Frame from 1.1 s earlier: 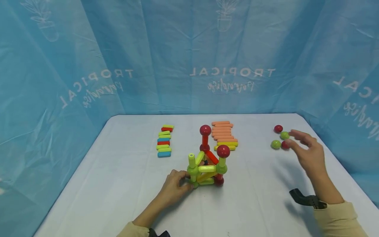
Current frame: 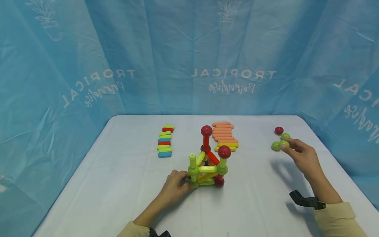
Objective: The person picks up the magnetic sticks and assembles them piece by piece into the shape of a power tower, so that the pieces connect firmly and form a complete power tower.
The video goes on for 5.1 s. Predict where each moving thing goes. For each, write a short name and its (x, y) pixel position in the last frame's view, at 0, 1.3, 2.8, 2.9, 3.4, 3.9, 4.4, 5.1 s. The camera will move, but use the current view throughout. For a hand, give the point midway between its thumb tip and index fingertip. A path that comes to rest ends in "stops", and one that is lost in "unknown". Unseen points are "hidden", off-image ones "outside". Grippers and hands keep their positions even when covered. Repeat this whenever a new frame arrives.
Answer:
magnetic stick tower: (207, 169) (207, 169) (189, 176) (190, 174) (196, 171) (197, 170) (198, 170) (212, 172)
red magnetic ball: (224, 152) hidden (203, 161) (204, 159) (211, 156) (212, 155) (212, 156) (229, 150)
green magnetic ball: (284, 145) (194, 151) (170, 157) (171, 156) (178, 151) (179, 151) (180, 151) (205, 168)
long yellow stick: (230, 149) hidden (223, 151) (223, 151) (218, 154) (205, 146) (204, 151) (214, 155)
left hand: (189, 181) (191, 181) (172, 188) (173, 186) (178, 182) (179, 181) (179, 181) (195, 191)
right hand: (278, 144) (191, 151) (222, 151) (222, 152) (214, 155) (202, 150) (205, 151) (225, 147)

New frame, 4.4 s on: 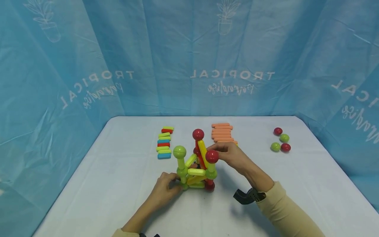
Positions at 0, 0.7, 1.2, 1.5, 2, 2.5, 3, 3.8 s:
magnetic stick tower: (197, 171) (212, 173) (212, 173) (212, 174) (209, 174) (203, 176) (197, 177) (208, 180)
red magnetic ball: (212, 157) (229, 151) (229, 151) (229, 151) (225, 148) (216, 142) (206, 142) (200, 146)
green magnetic ball: (179, 152) (204, 169) (204, 169) (204, 169) (204, 170) (210, 171) (207, 172) (228, 164)
long yellow stick: (204, 152) (214, 156) (213, 156) (213, 156) (210, 155) (203, 156) (195, 158) (200, 165)
long yellow stick: hidden (222, 146) (238, 156) (241, 167) (228, 171) (216, 160) (207, 157) (213, 162)
left hand: (179, 182) (195, 193) (191, 169) (193, 172) (191, 173) (185, 179) (179, 184) (190, 200)
right hand: (204, 152) (224, 148) (231, 154) (234, 167) (223, 170) (210, 164) (217, 155) (226, 146)

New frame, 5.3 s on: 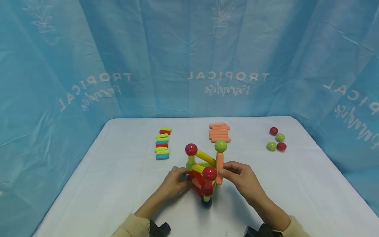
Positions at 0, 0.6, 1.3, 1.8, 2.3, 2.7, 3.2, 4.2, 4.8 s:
magnetic stick tower: (204, 177) (203, 179) (197, 184) (193, 189) (190, 190) (188, 187) (187, 179) (188, 178) (178, 186)
red magnetic ball: (191, 149) (187, 153) (179, 171) (176, 182) (173, 185) (171, 179) (170, 161) (171, 160) (160, 182)
green magnetic ball: (220, 146) (217, 148) (200, 149) (193, 154) (188, 155) (189, 152) (195, 145) (197, 143) (175, 151)
long yellow stick: (199, 169) (197, 171) (196, 182) (194, 189) (191, 189) (188, 186) (184, 175) (185, 174) (178, 185)
long yellow stick: (206, 157) (202, 158) (192, 167) (187, 174) (183, 175) (183, 172) (185, 161) (186, 161) (171, 174)
long peach stick: (220, 169) (214, 162) (204, 165) (199, 170) (194, 170) (194, 167) (196, 159) (197, 159) (181, 165)
short blue stick: (162, 157) (162, 157) (162, 157) (162, 157) (160, 158) (175, 156) (184, 131) (182, 150) (168, 165)
left hand: (188, 177) (185, 180) (178, 196) (176, 205) (174, 207) (171, 202) (170, 189) (171, 187) (163, 206)
right hand: (214, 168) (209, 168) (202, 149) (163, 153) (158, 159) (173, 156) (183, 134) (179, 146) (158, 151)

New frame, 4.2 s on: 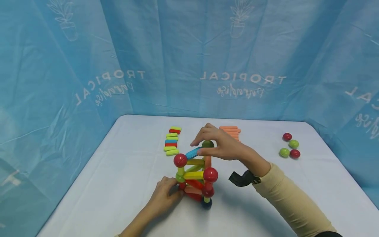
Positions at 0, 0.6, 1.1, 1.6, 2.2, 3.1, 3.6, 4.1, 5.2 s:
magnetic stick tower: (197, 180) (186, 187) (193, 188) (204, 181) (204, 180) (191, 182) (184, 188) (190, 188) (211, 174)
red magnetic ball: (181, 160) (168, 182) (183, 185) (207, 177) (207, 176) (203, 176) (202, 178) (211, 174) hidden
green magnetic ball: (208, 145) (184, 151) (183, 152) (189, 150) (190, 150) (173, 159) (164, 178) (173, 185) (204, 170)
long yellow stick: (194, 175) (187, 186) (197, 184) (215, 165) (216, 167) (202, 162) (191, 167) (194, 166) (210, 152)
long yellow stick: (195, 162) (180, 174) hidden hidden hidden (187, 177) (184, 188) (193, 190) (217, 173)
long peach stick: (208, 162) (191, 167) (195, 166) (204, 158) (205, 159) (192, 163) (180, 170) hidden hidden
short blue stick: (194, 153) (177, 165) (183, 168) (198, 163) (198, 162) (187, 167) (183, 178) (193, 180) (218, 159)
short lime stick: (172, 153) (172, 153) (178, 155) (211, 130) (206, 147) (188, 153) (176, 164) (180, 168) (202, 154)
short lime stick: (170, 148) (170, 148) (170, 148) (170, 148) (170, 148) (170, 148) (170, 148) (178, 152) (214, 139)
left hand: (179, 187) (171, 206) (180, 209) (193, 204) (188, 179) (175, 188) (167, 204) (174, 211) (197, 197)
right hand: (191, 149) (168, 150) (177, 154) (205, 132) (200, 149) (194, 137) (165, 145) (175, 154) (208, 142)

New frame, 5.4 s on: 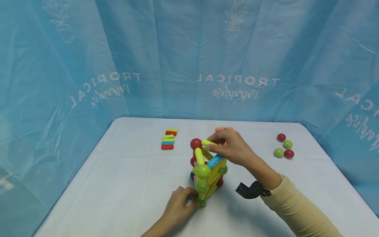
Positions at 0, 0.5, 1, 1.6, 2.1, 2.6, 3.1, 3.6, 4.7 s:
magnetic stick tower: (207, 176) (208, 177) (208, 177) (206, 181) (176, 182) (167, 178) (167, 178) (167, 178) (163, 177)
red magnetic ball: hidden hidden hidden (222, 151) (187, 150) (178, 147) (178, 147) (178, 147) (173, 147)
green magnetic ball: (203, 172) (209, 174) (208, 175) (215, 181) (185, 180) (174, 177) (174, 177) (174, 177) (168, 176)
long yellow stick: (207, 154) (209, 157) (209, 157) (208, 163) (175, 166) (166, 162) (166, 162) (166, 162) (160, 161)
long peach stick: hidden (198, 168) (198, 169) (200, 177) (170, 181) (160, 177) (160, 177) (160, 177) (155, 177)
short blue stick: (215, 161) (217, 163) (217, 163) (219, 165) (186, 164) (177, 160) (177, 160) (177, 160) (170, 159)
short lime stick: (200, 157) (202, 159) (202, 159) (203, 168) (170, 172) (160, 167) (160, 167) (160, 167) (154, 167)
short lime stick: (209, 143) (211, 149) (209, 148) (207, 153) (173, 156) (164, 153) (164, 153) (164, 153) (158, 152)
short red stick: (167, 147) (167, 147) (167, 147) (167, 147) (167, 147) (165, 148) (178, 125) (175, 133) (171, 136)
left hand: (195, 199) (187, 187) (190, 177) (188, 185) (163, 190) (155, 191) (154, 186) (155, 186) (150, 187)
right hand: (202, 146) (202, 150) (204, 147) (195, 133) (166, 145) (164, 150) (175, 130) (173, 137) (164, 146)

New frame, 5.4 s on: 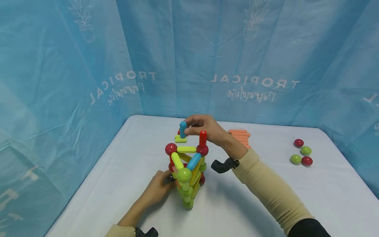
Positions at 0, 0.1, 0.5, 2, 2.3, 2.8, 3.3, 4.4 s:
red magnetic ball: (203, 150) (205, 151) (205, 150) (187, 144) stops
green magnetic ball: (184, 175) (185, 174) (185, 175) (191, 173) stops
short blue stick: (194, 161) (196, 161) (196, 161) (188, 154) stops
short lime stick: (187, 149) (189, 149) (190, 149) (175, 152) stops
short red stick: (203, 139) (204, 141) (204, 141) (187, 135) stops
short blue stick: (183, 130) (179, 136) (173, 135) (155, 150) stops
short lime stick: (181, 140) (181, 140) (181, 140) (192, 130) (195, 145) (191, 160) stops
left hand: (172, 179) (174, 177) (175, 177) (165, 188) (167, 185) (167, 185) stops
right hand: (180, 129) (177, 134) (170, 134) (187, 131) (191, 143) (188, 160) (222, 144) unknown

